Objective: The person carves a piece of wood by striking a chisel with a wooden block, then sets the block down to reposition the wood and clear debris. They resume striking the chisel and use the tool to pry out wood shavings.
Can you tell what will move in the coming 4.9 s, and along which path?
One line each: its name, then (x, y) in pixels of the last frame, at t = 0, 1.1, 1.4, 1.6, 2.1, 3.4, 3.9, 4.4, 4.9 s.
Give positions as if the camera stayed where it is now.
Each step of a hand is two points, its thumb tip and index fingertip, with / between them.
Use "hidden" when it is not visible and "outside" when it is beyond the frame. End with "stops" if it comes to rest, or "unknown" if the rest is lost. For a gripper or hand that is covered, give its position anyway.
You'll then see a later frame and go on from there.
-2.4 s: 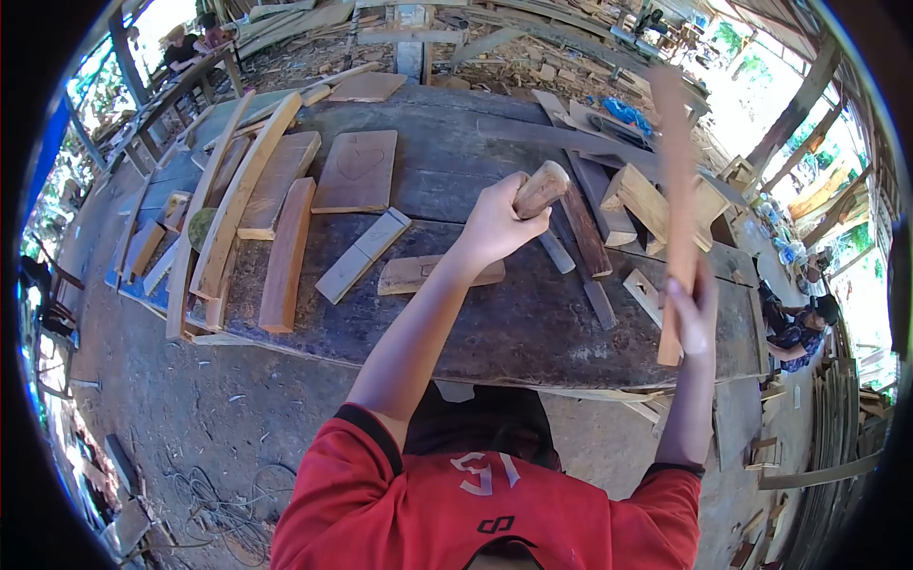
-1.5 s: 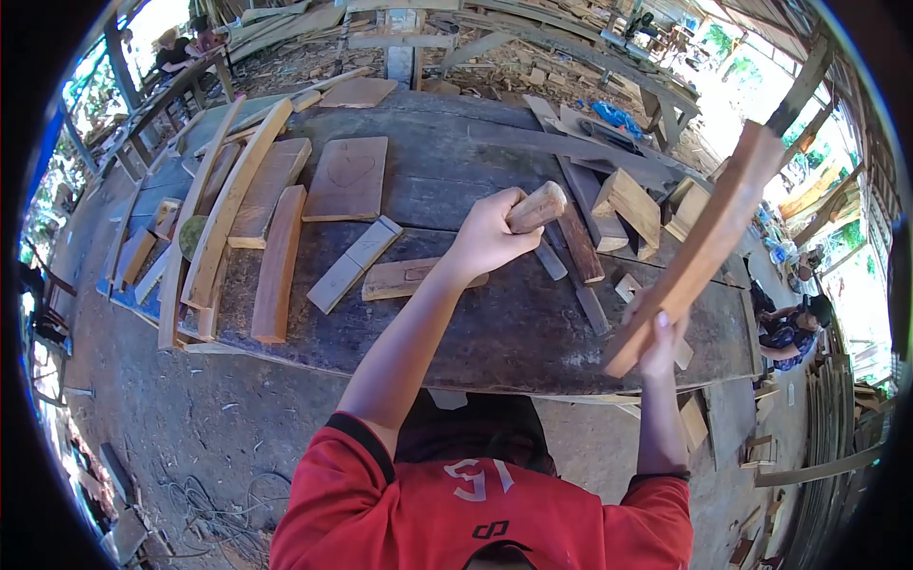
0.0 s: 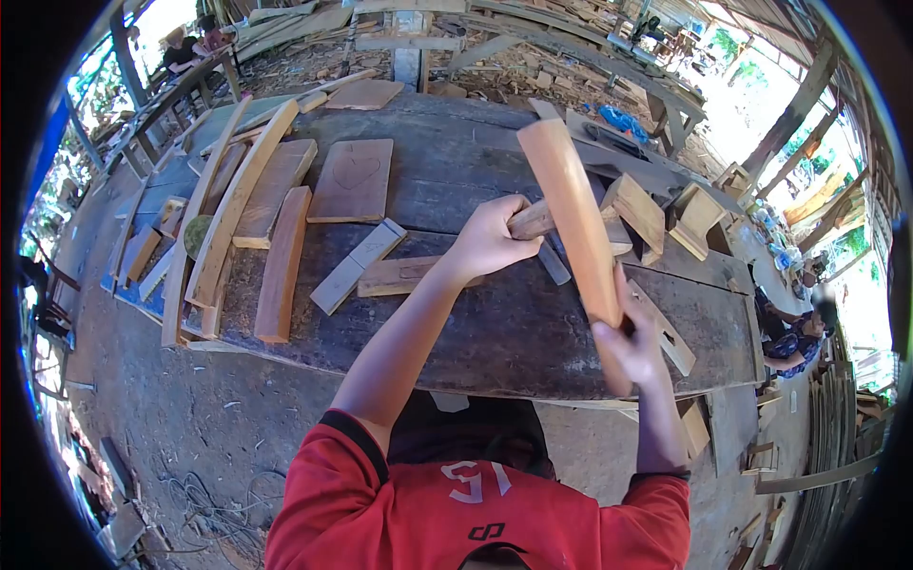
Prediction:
wooden-handled chisel: (525, 224) (538, 258) (517, 230) (423, 172) (384, 179) (386, 197) (388, 200) (393, 199) (408, 184)
left hand: (540, 240)/(530, 225) (539, 270)/(536, 249) (530, 244)/(515, 227) (449, 171)/(436, 181) (411, 167)/(400, 182) (411, 193)/(405, 193) (413, 195)/(406, 195) (420, 195)/(411, 198) (429, 184)/(423, 186)
right hand: (596, 328)/(613, 275) (597, 297)/(618, 259) (596, 294)/(619, 259) stops

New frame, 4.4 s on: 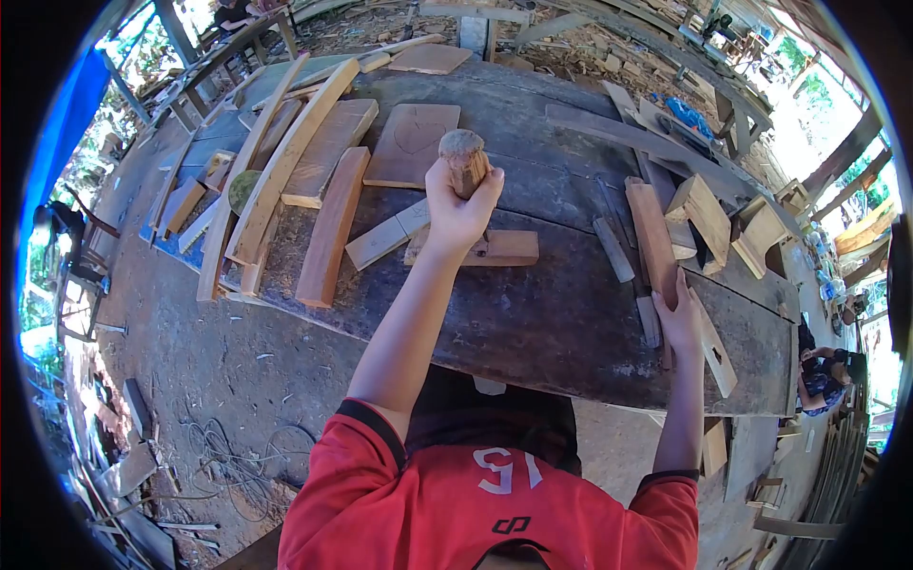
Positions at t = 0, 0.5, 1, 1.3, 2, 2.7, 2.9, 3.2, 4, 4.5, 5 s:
wooden-handled chisel: (465, 171) (482, 157) (485, 161) (431, 167) (502, 146) (535, 150) (556, 159) (541, 149) stops
long curved wooden striking block: (658, 258) (657, 258) (657, 259) (658, 259) (660, 262) (683, 215) (728, 217) (778, 232) (767, 225) (802, 245) (749, 242)
left hand: (495, 171)/(485, 173) (506, 159)/(498, 161) (513, 169)/(501, 172) (462, 161)/(452, 158) (527, 148)/(516, 156) (555, 167)/(543, 157) (565, 171)/(555, 159) (556, 168)/(544, 156) (558, 170)/(549, 157) stops
right hand: (657, 294)/(683, 264) (657, 293)/(683, 265) (654, 297)/(685, 264) (655, 297)/(685, 265) (656, 297)/(685, 264) (675, 290)/(707, 228) (692, 284)/(697, 242) (731, 290)/(730, 250) (708, 311)/(727, 255) (734, 318)/(745, 267) (700, 302)/(713, 263)

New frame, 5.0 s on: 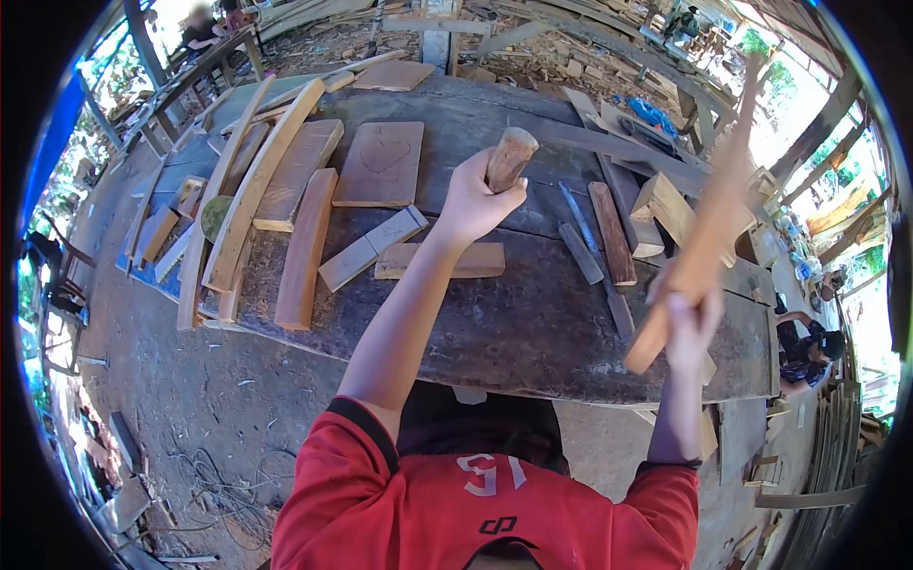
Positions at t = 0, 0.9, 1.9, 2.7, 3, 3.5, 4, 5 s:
wooden-handled chisel: (505, 167) (532, 182) (547, 197) (540, 197) (538, 197) (534, 196) (532, 200) (532, 223)
long curved wooden striking block: (710, 235) (659, 213) (696, 245) (675, 240) (610, 248) (614, 267) (612, 260) (623, 282)
small wood piece with carved outline: (439, 261) (439, 261) (439, 261) (439, 261) (439, 261) (439, 261) (439, 261) (461, 275)
left hand: (523, 184)/(514, 171) (540, 201)/(528, 190) (549, 217)/(538, 204) (543, 215)/(533, 204) (541, 217)/(530, 205) (537, 213)/(528, 202) (537, 217)/(526, 203) (477, 298)/(468, 263)
right hand: (665, 297)/(677, 259) (640, 286)/(666, 236) (670, 308)/(698, 261) (652, 301)/(689, 252) (610, 306)/(635, 248) (613, 300)/(632, 256) (605, 271)/(628, 235) (571, 174)/(570, 168)

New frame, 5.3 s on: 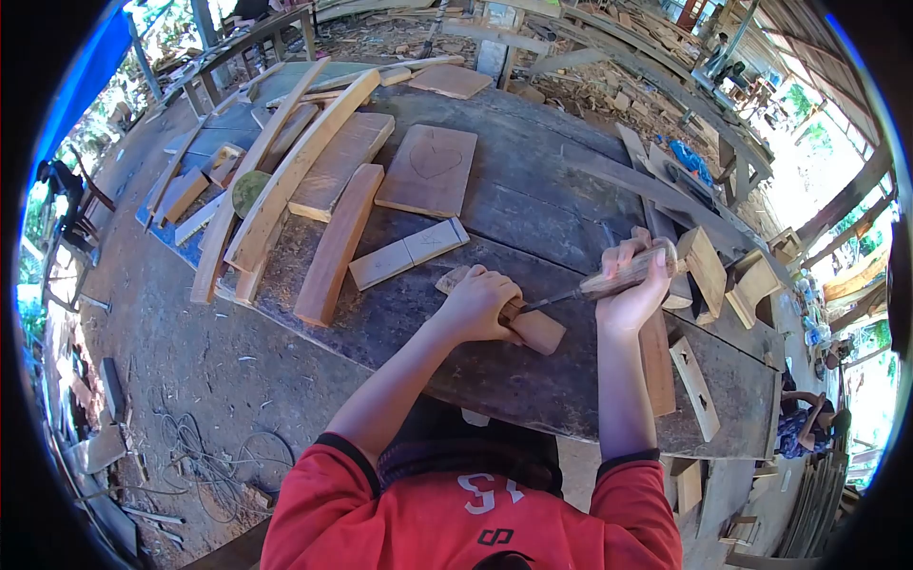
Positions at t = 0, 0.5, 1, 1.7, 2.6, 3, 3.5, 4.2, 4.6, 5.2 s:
wooden-handled chisel: (599, 284) (603, 278) (600, 285) (594, 274) (567, 240) (587, 251) (609, 262) (608, 294) stops
small wood piece with carved outline: (508, 312) (506, 318) (505, 317) (505, 317) (512, 325) (518, 322) (519, 311) (521, 312) (528, 305) (528, 305)
left hand: (517, 341)/(516, 302) (522, 352)/(514, 308) (521, 351)/(514, 307) (522, 351)/(512, 307) (524, 359)/(504, 315) (518, 350)/(521, 297) (507, 323)/(529, 249) (523, 353)/(517, 269) (591, 331)/(598, 287) (622, 309)/(611, 288)
right hand: (665, 250)/(652, 234) (693, 254)/(651, 225) (692, 260)/(646, 240) (675, 239)/(628, 225) (566, 185)/(577, 187) (592, 190)/(608, 196) (684, 241)/(635, 202) (653, 277)/(650, 257) (623, 280)/(638, 260) (655, 310)/(681, 298)

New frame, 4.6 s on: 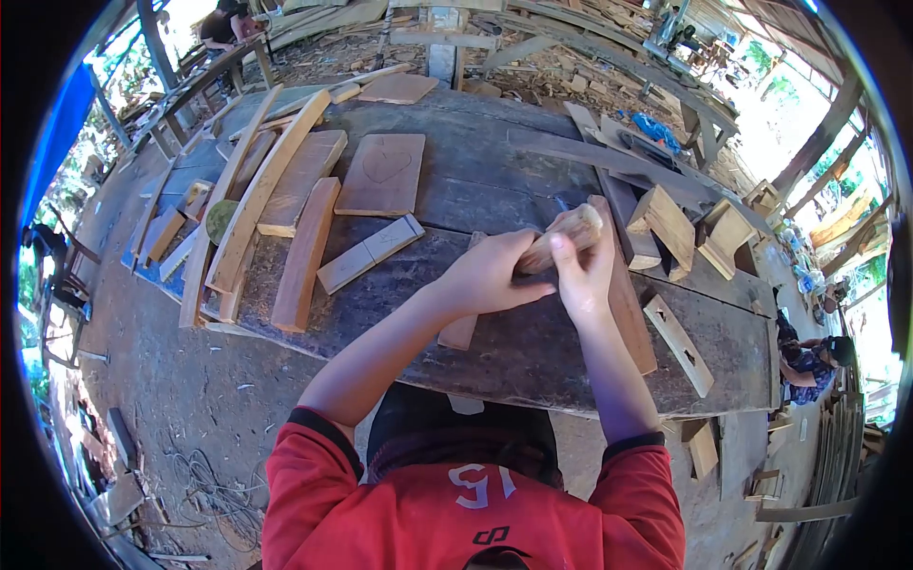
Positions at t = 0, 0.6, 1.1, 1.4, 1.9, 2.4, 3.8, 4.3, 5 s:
wooden-handled chisel: (545, 251) (545, 248) (535, 243) (548, 252) (560, 260) (558, 259) (543, 257) (541, 262) (522, 257)
long curved wooden striking block: (622, 289) (614, 280) (613, 283) (677, 264) (757, 310) (723, 329) (651, 297) (743, 332) (633, 302)
left hand: (539, 293)/(540, 250) (562, 265)/(548, 247) (554, 257)/(544, 240) (554, 266)/(550, 241) (567, 276)/(561, 258) (568, 277)/(557, 260) (551, 278)/(546, 259) (549, 280)/(543, 263) (525, 275)/(522, 257)
right hand: (552, 235)/(570, 216) (611, 268)/(639, 252) (607, 313)/(637, 302) (660, 308)/(685, 294) (692, 377)/(701, 331) (663, 385)/(669, 334) (624, 364)/(642, 324) (675, 368)/(672, 332) (614, 357)/(624, 325)

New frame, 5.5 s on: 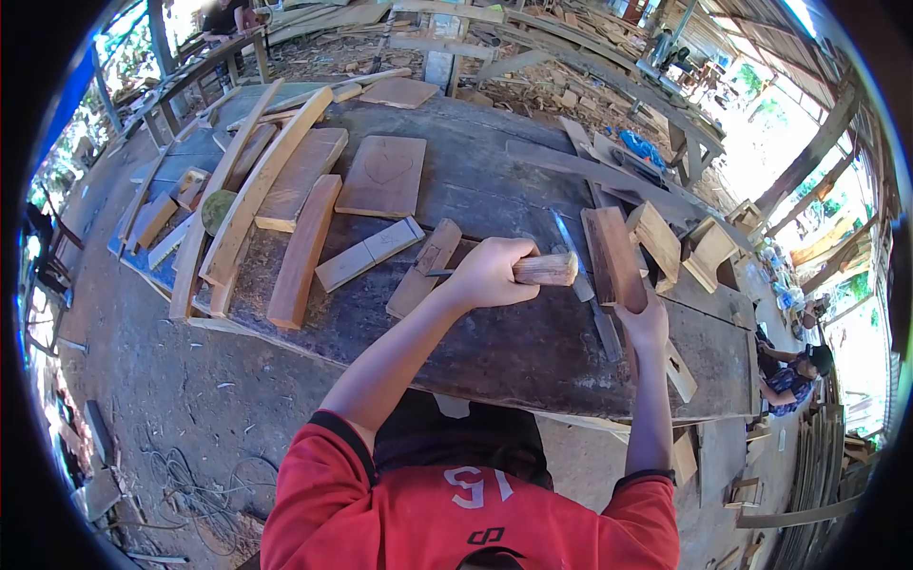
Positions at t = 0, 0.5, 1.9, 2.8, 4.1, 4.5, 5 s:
wooden-handled chisel: (532, 269) (531, 274) (559, 263) (550, 259) (538, 224) (552, 224) (549, 218)
small wood piece with carved outline: (425, 269) (425, 269) (481, 277) (480, 277) (474, 301) hidden hidden
left hand: (535, 286)/(533, 265) (534, 290)/(534, 269) (478, 306)/(466, 269) (481, 305)/(466, 272) (545, 262)/(543, 231) (566, 236)/(557, 222) (565, 225)/(554, 218)
right hand: (619, 306)/(639, 294) (620, 287)/(647, 270) (600, 234)/(597, 234) (581, 229)/(590, 227) (522, 214)/(535, 199) (546, 251)/(568, 201) (613, 326)/(647, 304)

